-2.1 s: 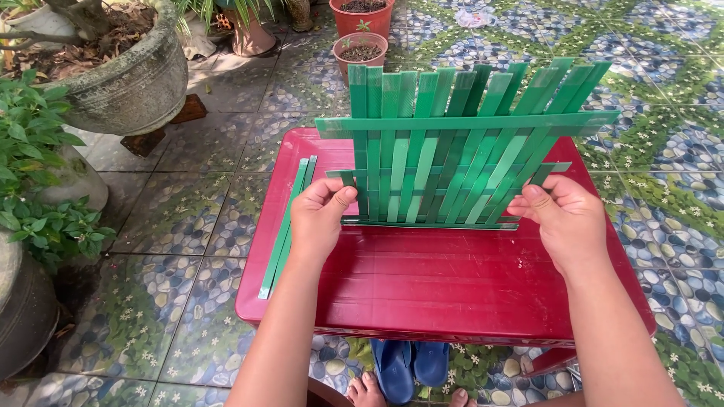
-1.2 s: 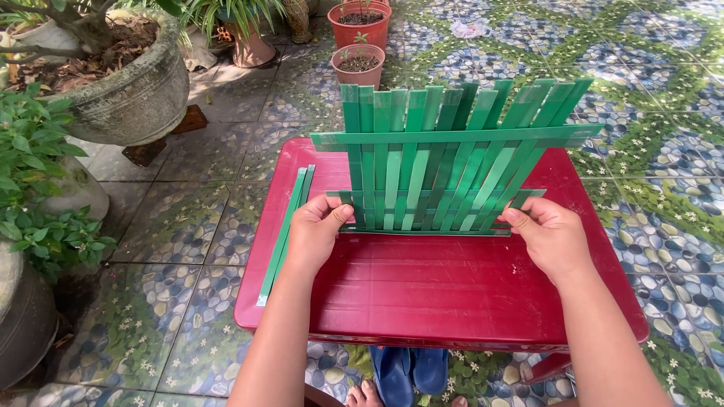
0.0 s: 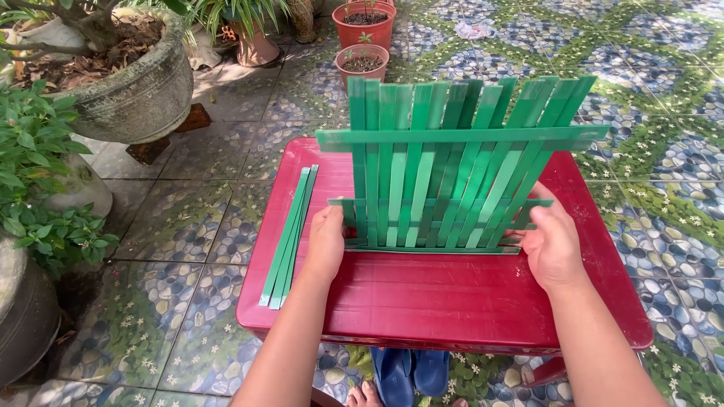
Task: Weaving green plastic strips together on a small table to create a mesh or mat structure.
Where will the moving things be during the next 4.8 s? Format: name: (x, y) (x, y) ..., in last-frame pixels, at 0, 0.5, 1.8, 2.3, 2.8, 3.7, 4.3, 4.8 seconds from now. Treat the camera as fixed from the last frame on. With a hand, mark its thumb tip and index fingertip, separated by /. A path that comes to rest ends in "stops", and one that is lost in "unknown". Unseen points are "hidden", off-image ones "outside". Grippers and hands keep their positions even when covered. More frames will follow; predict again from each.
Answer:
green woven plastic strip mat: (448, 172) (448, 177) (452, 198) (456, 204) stops
left hand: (338, 213)/(352, 219) (335, 211)/(349, 214) (338, 193)/(340, 182) (333, 189)/(315, 177) (327, 187)/(330, 191) (334, 208)/(335, 217) (326, 208)/(337, 212) (312, 179)/(324, 184)
right hand: (532, 209)/(520, 182) (554, 210)/(518, 213) (567, 197)/(567, 183) (554, 207)/(569, 190) (583, 197)/(582, 195) (554, 220)/(554, 218) (560, 217)/(556, 217) (619, 176)/(607, 171)

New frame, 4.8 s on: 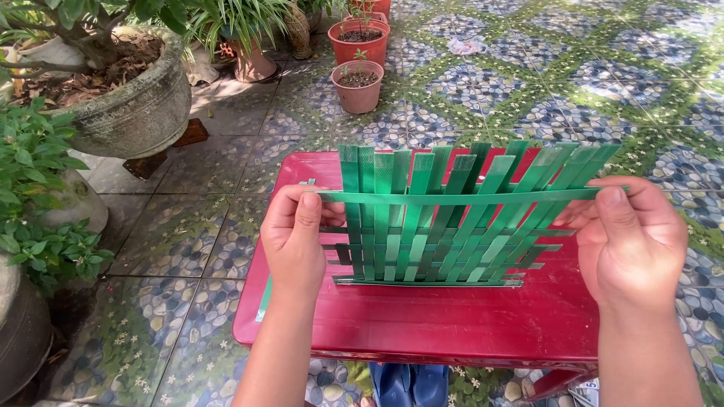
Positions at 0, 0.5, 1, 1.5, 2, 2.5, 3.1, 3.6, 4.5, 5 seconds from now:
green woven plastic strip mat: (449, 223) (445, 221) (443, 220) (443, 213) (442, 209) (422, 229) (400, 200) (420, 196) (421, 201) (420, 206)
left hand: (309, 195)/(321, 199) (322, 212)/(330, 221) (320, 213)/(330, 224) (329, 210)/(334, 212) (345, 217)/(351, 213) (300, 211)/(337, 216) (353, 231)/(346, 209) (353, 235)/(352, 202) (337, 216)/(341, 198) (337, 214)/(325, 213)
right hand: (607, 189)/(595, 185) (574, 212)/(565, 204) (570, 213)/(561, 207) (548, 223)/(540, 211) (534, 233)/(533, 231) (504, 233)/(500, 227) (471, 238)/(467, 239) (470, 235)/(466, 232) (457, 245)/(456, 241) (460, 242)/(459, 241)

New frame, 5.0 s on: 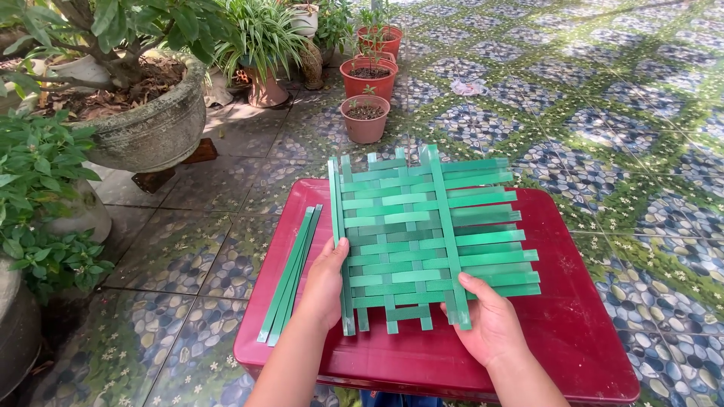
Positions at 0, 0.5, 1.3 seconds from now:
green woven plastic strip mat: (423, 237) (406, 247) hidden
right hand: (459, 274)/(458, 273) (438, 283)/(435, 272) (517, 280)/(490, 268)

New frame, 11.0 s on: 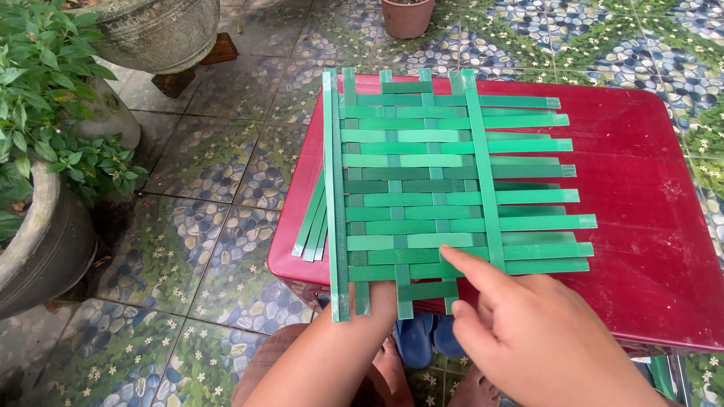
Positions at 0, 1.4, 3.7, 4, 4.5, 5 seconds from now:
green woven plastic strip mat: hidden hidden (443, 185) (442, 187) (458, 190) (510, 165)
right hand: (459, 307)/(440, 249) (482, 287)/(446, 227) (600, 220)/(582, 206) (608, 207)/(599, 191) (587, 221)/(580, 205) (627, 204)/(646, 189)

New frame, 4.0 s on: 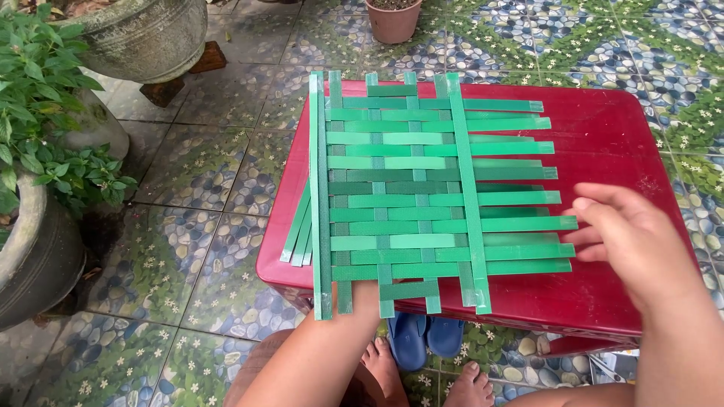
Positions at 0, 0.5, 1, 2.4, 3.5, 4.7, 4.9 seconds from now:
green woven plastic strip mat: (431, 189) (442, 192) (487, 166) (512, 124) (517, 143) (513, 140) (512, 136)
left hand: (379, 338)/(363, 335) (383, 309)/(389, 309) (369, 149)/(371, 141) (408, 199)/(408, 171) (404, 210)/(412, 190) (416, 203)/(411, 185) (416, 204)/(409, 187)
right hand: (580, 204)/(573, 189) (561, 218)/(556, 204) (599, 201)/(617, 187) (592, 194)/(604, 178) (578, 208)/(609, 185) (577, 205)/(602, 185) (575, 207)/(601, 182)

